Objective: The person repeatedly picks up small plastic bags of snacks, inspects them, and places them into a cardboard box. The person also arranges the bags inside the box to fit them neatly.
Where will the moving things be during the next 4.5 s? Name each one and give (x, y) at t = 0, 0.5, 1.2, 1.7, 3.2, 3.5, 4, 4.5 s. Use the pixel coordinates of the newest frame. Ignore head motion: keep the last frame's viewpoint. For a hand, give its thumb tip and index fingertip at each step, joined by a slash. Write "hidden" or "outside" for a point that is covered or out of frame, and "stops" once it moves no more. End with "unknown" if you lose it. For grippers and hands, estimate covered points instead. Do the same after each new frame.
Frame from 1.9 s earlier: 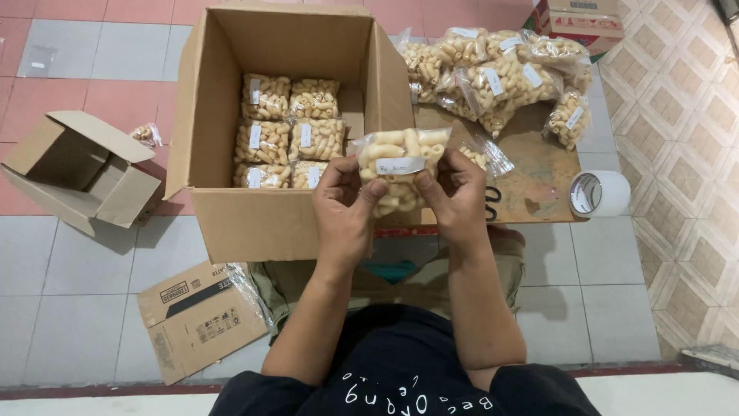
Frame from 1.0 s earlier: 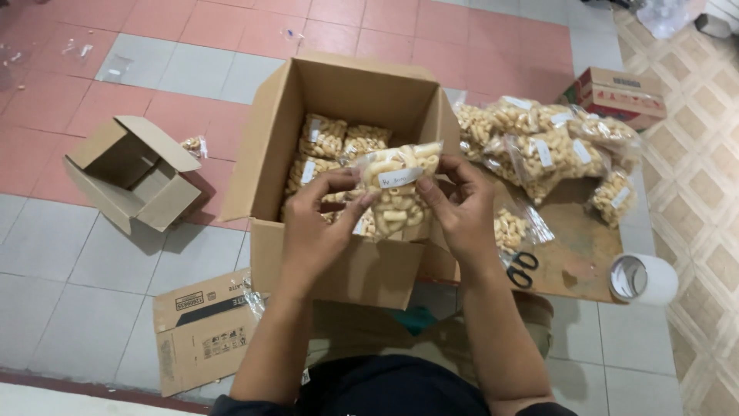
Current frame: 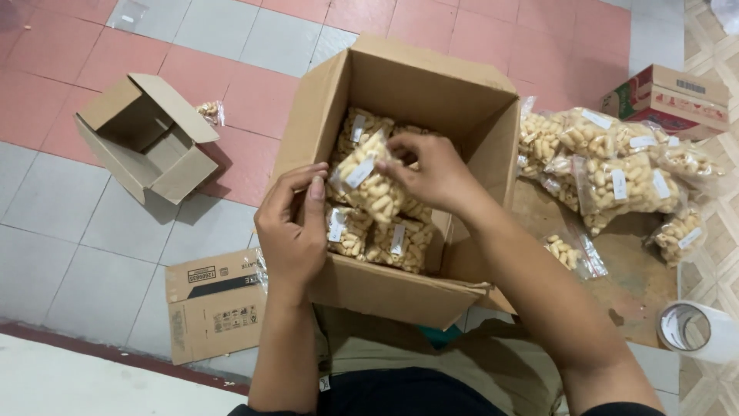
clear labeled bag of snacks: (368, 179) (351, 226) stops
left hand: (317, 178)/(326, 176) (314, 180)/(322, 179) (309, 180)/(317, 177) (312, 180)/(321, 178) (415, 208)/(411, 182) (556, 266)/(556, 234) (683, 251)/(627, 212) (655, 218)/(590, 197)
right hand: (383, 170)/(385, 152) (349, 221)/(343, 206) (369, 231)/(340, 203) (370, 235)/(342, 215) (419, 197)/(407, 160) (532, 249)/(536, 209) (647, 232)/(652, 213) (616, 215)/(668, 191)

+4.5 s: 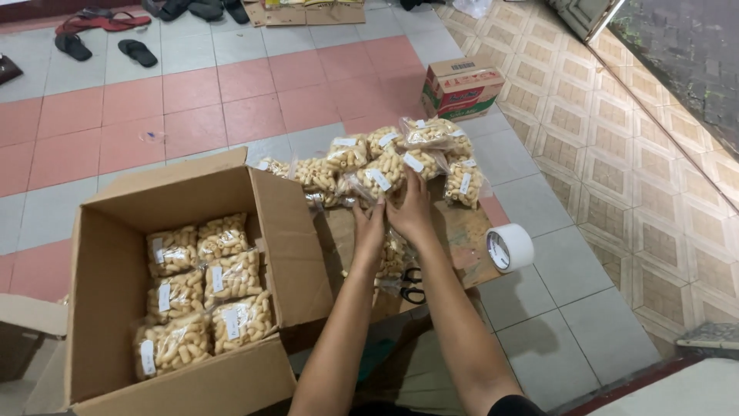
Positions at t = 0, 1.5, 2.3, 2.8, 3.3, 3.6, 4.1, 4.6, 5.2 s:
clear labeled bag of snacks: (379, 179) (348, 254) (333, 300) (332, 318) (336, 327) (342, 333) (345, 317) (340, 317) (345, 312)
left hand: (387, 195)/(359, 200) (358, 290)/(335, 256) (327, 329)/(316, 308) (325, 334)/(328, 336) (317, 330)/(316, 321) (310, 326)/(308, 308) (355, 367)/(333, 304) (337, 331)/(327, 307) (350, 356)/(306, 287)
right hand: (384, 202)/(404, 167) (345, 285)/(352, 242) (357, 290)/(349, 299) (332, 313)/(338, 319) (333, 316)/(341, 316) (335, 309)/(340, 313) (373, 288)/(373, 285) (338, 304)/(341, 313) (369, 356)/(371, 332)

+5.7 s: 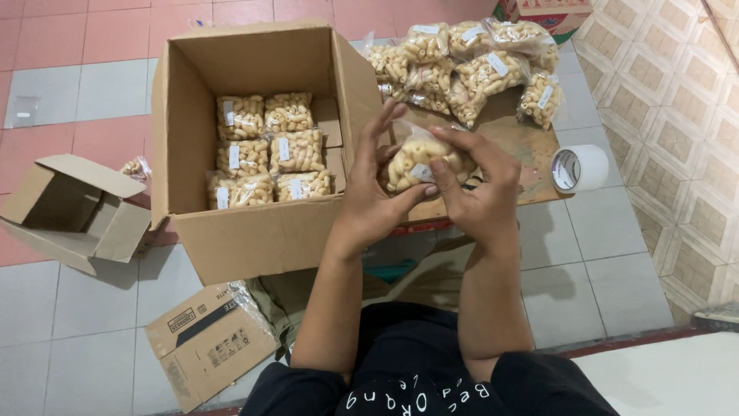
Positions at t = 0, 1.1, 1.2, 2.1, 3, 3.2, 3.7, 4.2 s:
clear labeled bag of snacks: (425, 165) (419, 153) (413, 149) (397, 153) (407, 164) (408, 170) (409, 164) (414, 159)
left hand: (441, 188)/(394, 98) (425, 177)/(400, 132) (419, 168)/(391, 134) (408, 168)/(386, 135) (422, 178)/(402, 135) (411, 162)/(405, 153) (389, 147)/(402, 134) (433, 196)/(401, 116)
right hand: (432, 156)/(432, 130) (426, 164)/(437, 122) (426, 162)/(431, 127) (424, 143)/(417, 135) (448, 140)/(433, 126) (451, 138)/(434, 126) (447, 137)/(435, 124) (458, 141)/(448, 123)

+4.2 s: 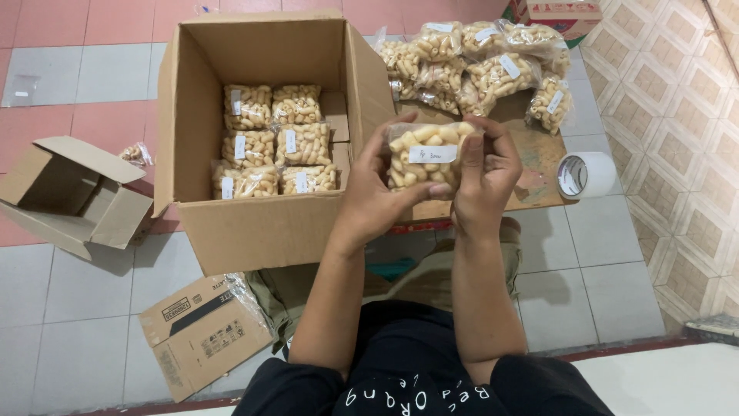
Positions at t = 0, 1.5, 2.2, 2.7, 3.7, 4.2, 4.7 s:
clear labeled bag of snacks: (428, 157) (425, 143) (426, 142) (424, 141) (417, 140) (423, 143) (425, 138)
left hand: (446, 195)/(416, 112) (431, 185)/(405, 123) (432, 181)/(404, 130) (427, 163)/(409, 125) (419, 155)/(406, 120) (396, 148)/(406, 125) (430, 172)/(408, 121)
right hand: (475, 140)/(463, 122) (444, 151)/(436, 128) (449, 148)/(443, 123) (446, 144)/(442, 115) (450, 140)/(439, 121) (464, 140)/(448, 118) (465, 138)/(451, 124)

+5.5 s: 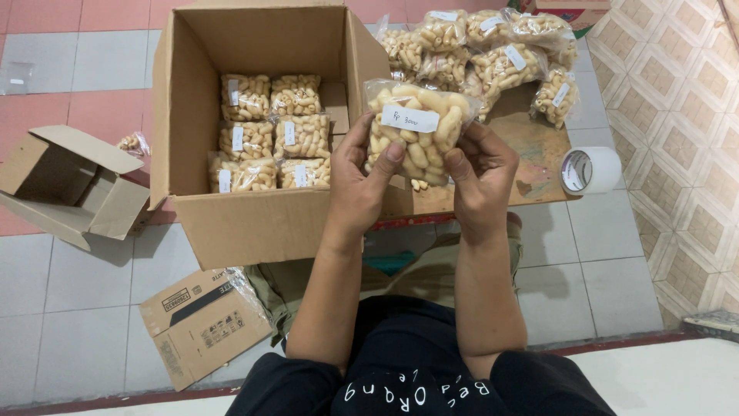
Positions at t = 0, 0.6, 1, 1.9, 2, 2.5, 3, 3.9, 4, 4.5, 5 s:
clear labeled bag of snacks: (416, 129) (426, 127) (427, 127) (431, 132) (431, 132) (431, 132) (434, 130) (427, 140) (427, 140) (409, 135) (383, 121)
left hand: (402, 141)/(397, 107) (430, 162)/(409, 111) (431, 165)/(406, 113) (436, 172)/(407, 119) (435, 171)/(406, 118) (433, 171)/(404, 123) (436, 168)/(409, 114) (429, 155)/(405, 121) (430, 157)/(407, 119) (417, 147)/(396, 122) (384, 140)/(353, 126)
right hand: (450, 146)/(447, 122) (459, 142)/(458, 117) (465, 141)/(462, 123) (461, 140)/(457, 132) (462, 139)/(458, 132) (462, 136)/(465, 131) (459, 138)/(456, 121) (443, 148)/(445, 125) (445, 148)/(447, 125) (418, 160)/(431, 120) (409, 125)/(416, 107)

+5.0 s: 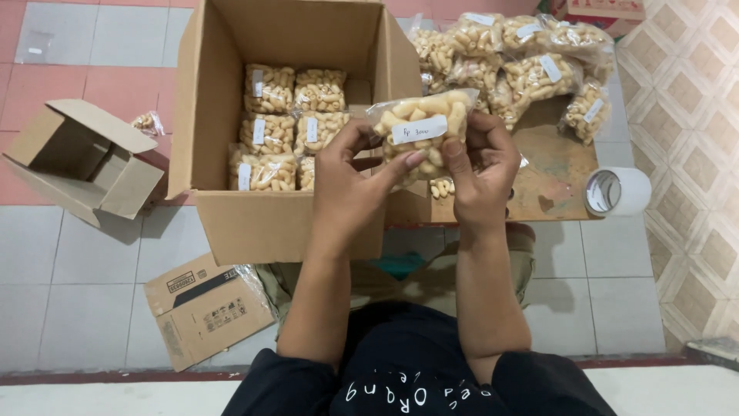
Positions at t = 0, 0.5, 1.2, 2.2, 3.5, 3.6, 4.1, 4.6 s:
clear labeled bag of snacks: (423, 134) (354, 98) (262, 118) (257, 132) (256, 127) (255, 121) (266, 124) (266, 124)
left hand: (423, 155)/(390, 137) (231, 91)/(225, 81) (244, 123)/(244, 119) (274, 137)/(265, 153) (251, 128)/(252, 120) (252, 131)/(253, 120) (270, 118)/(253, 101) (486, 153)/(481, 115)
right hand: (450, 141)/(456, 121) (368, 82)/(379, 58) (247, 104)/(249, 88) (285, 124)/(253, 128) (276, 117)/(252, 111) (268, 114)/(248, 107) (376, 69)/(359, 59) (557, 85)/(551, 75)

